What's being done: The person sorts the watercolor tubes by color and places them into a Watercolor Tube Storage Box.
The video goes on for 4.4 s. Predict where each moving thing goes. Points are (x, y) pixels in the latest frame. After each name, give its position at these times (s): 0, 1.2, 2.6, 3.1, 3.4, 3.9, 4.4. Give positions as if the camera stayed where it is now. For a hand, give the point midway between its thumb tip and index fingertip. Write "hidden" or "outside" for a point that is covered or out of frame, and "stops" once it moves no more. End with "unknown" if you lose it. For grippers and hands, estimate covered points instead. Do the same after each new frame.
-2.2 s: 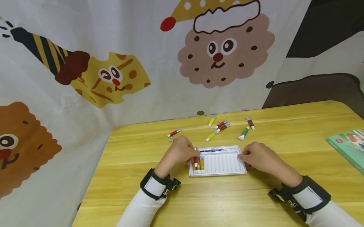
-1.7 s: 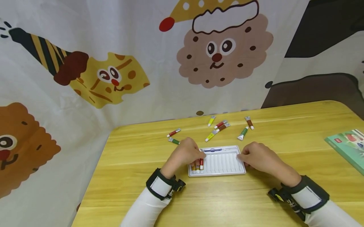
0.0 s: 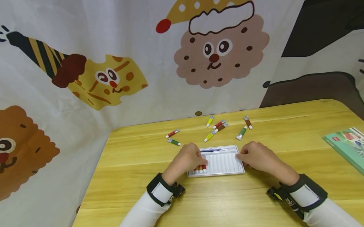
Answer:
red watercolor tube: (172, 133) (172, 133) hidden (175, 133) (175, 133) (174, 132) (180, 132)
left hand: (207, 166) (205, 166) (186, 132) (179, 135) (176, 135) (175, 134) (184, 135)

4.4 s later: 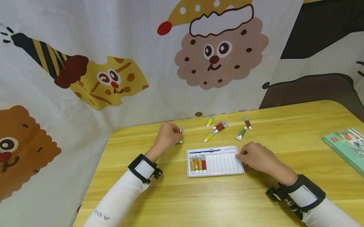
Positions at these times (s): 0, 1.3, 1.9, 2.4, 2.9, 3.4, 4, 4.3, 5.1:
red watercolor tube: (180, 132) (207, 165) stops
left hand: (184, 135) (208, 165) (209, 167) (209, 168) (209, 169) (208, 168) (208, 169) (208, 169) (201, 168)
right hand: (241, 161) (241, 161) (241, 161) (241, 161) (241, 161) (241, 161) (240, 160) (241, 161) (224, 126)

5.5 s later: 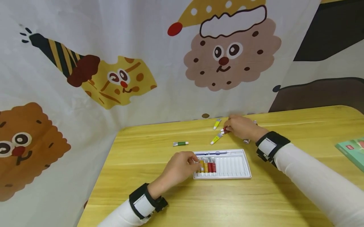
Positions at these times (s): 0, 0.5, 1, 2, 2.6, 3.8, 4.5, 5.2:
red watercolor tube: (225, 128) (227, 125) (227, 125) (219, 148) (216, 160) (218, 167) stops
left hand: (202, 166) (199, 162) (205, 148) (225, 152) (220, 162) (220, 168) (219, 171) (219, 172)
right hand: (228, 130) (230, 128) (229, 126) (227, 145) (253, 164) (252, 166) stops

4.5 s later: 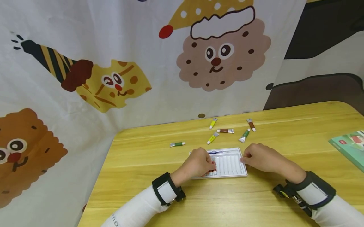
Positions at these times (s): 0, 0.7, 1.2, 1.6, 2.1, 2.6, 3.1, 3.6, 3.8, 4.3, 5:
green watercolor tube: (177, 144) (177, 144) (177, 144) (177, 144) (179, 144) (178, 146) (178, 146) (179, 147) (183, 145) (198, 149) (215, 156)
left hand: (215, 171) (215, 171) (215, 170) (202, 154) (181, 146) (177, 145) (176, 147) (182, 148) (186, 145) (202, 149) (219, 156)

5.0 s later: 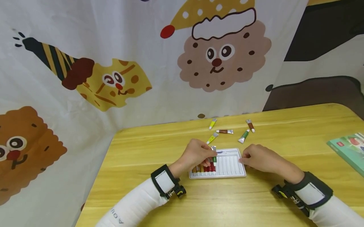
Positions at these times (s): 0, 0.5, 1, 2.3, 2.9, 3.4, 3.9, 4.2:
green watercolor tube: (214, 156) (217, 166) stops
left hand: (218, 156) (220, 165) (219, 166) (217, 163) (192, 161) (191, 169) stops
right hand: (244, 165) (244, 164) (244, 164) (244, 164) (244, 165) (244, 165) (243, 155) (250, 138)

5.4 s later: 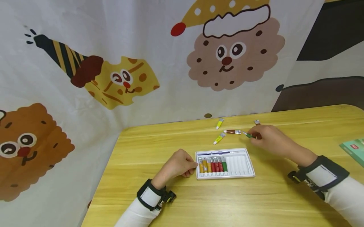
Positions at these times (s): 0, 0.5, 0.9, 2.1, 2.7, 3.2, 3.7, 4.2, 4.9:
green watercolor tube: (249, 135) (237, 149) (229, 160) (228, 165) stops
right hand: (252, 139) (239, 152) (230, 162) (232, 170) (234, 173) (233, 173) (235, 164) (251, 130) (261, 129)

